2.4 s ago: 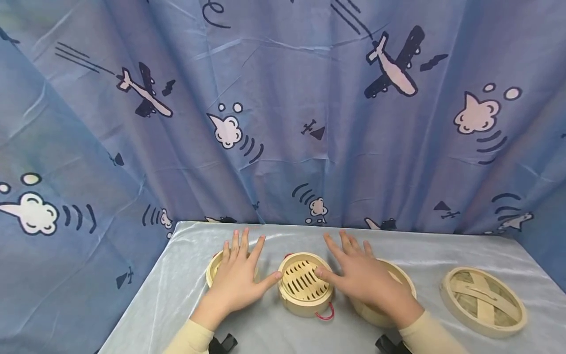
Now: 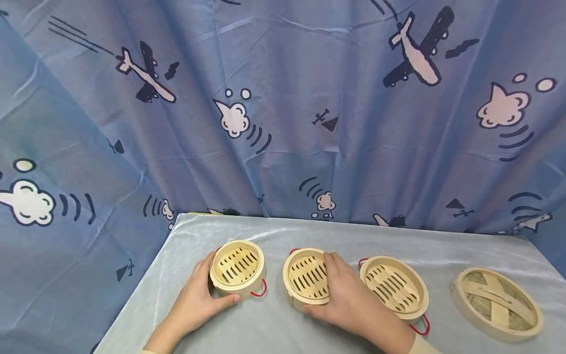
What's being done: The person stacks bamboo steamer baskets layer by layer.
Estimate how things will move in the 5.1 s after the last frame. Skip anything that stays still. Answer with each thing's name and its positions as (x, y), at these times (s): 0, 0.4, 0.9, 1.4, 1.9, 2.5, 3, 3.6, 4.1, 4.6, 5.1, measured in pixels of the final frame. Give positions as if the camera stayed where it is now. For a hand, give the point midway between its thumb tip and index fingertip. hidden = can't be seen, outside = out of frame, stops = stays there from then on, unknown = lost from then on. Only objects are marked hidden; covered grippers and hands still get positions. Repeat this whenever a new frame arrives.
bamboo steamer basket with red handles: (310, 279) (309, 279) (304, 273) (302, 268) (288, 263) (278, 260) (269, 258) (259, 257) (251, 256) (244, 255) (236, 256)
right hand: (322, 278) (322, 276) (317, 271) (315, 265) (301, 260) (290, 258) (282, 256) (272, 255) (264, 253) (259, 253) (251, 254)

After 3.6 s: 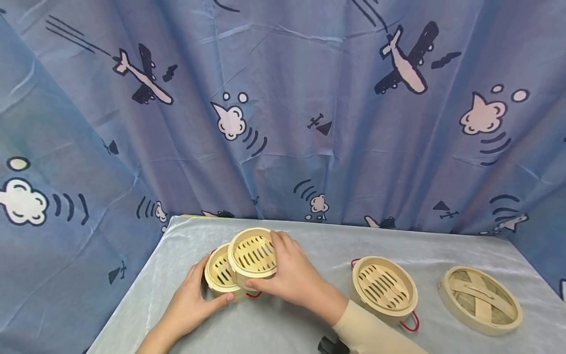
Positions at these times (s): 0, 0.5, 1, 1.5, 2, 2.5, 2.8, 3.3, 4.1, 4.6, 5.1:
bamboo steamer basket with red handles: (255, 258) (246, 256) (239, 256) (231, 257) stops
right hand: (267, 255) (260, 254) (255, 253) (247, 255) (244, 255) (241, 256) (241, 256) (242, 255) (245, 254) (257, 259) (275, 265)

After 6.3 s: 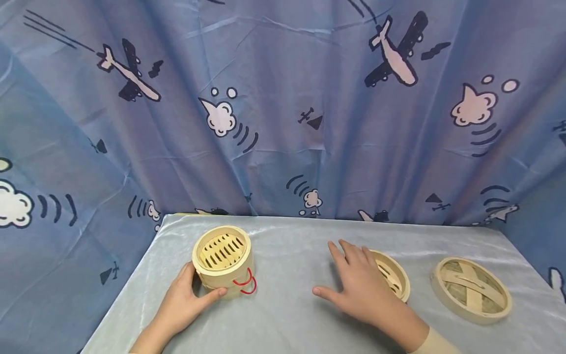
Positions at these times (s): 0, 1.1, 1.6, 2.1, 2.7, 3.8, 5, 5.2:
bamboo steamer basket with red handles: (382, 279) (382, 279) (373, 282) (375, 282) (376, 282) (373, 280) (352, 275) (347, 275)
right hand: (331, 264) (373, 270) (385, 273) (387, 274) (389, 273) (387, 271) (363, 264) (359, 264)

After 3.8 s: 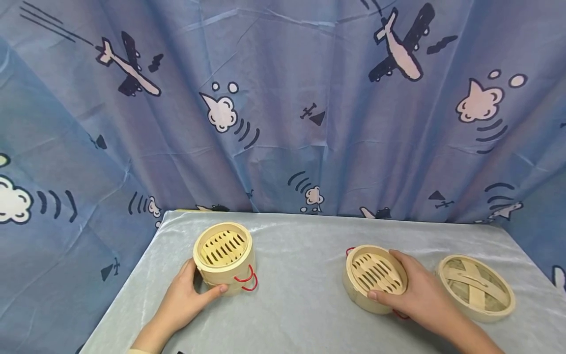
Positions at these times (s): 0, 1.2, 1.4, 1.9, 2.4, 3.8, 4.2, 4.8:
bamboo steamer basket with red handles: (375, 278) (355, 273) (349, 273) (336, 267) (323, 253) (288, 235) (274, 235) (256, 236)
right hand: (389, 269) (365, 262) (361, 262) (346, 257) (331, 243) (300, 225) (286, 224) (269, 225)

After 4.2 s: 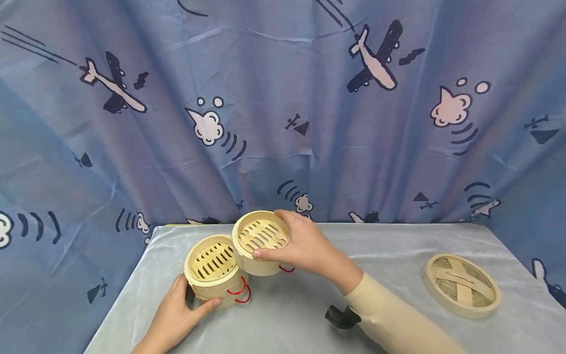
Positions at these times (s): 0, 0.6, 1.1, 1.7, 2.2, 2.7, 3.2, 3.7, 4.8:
bamboo steamer basket with red handles: (262, 242) (245, 244) (234, 245) (218, 248) (212, 249) stops
right hand: (274, 232) (258, 233) (246, 235) (230, 240) (225, 239) (218, 241) (220, 241) (219, 240) (248, 227)

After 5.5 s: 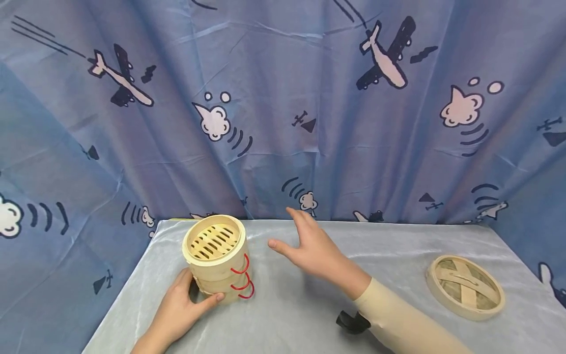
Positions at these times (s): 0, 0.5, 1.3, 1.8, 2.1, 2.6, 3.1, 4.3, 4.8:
right hand: (288, 223) (311, 224) (343, 237) (369, 243) (387, 249) (421, 258) (445, 267) (463, 281) (465, 284)

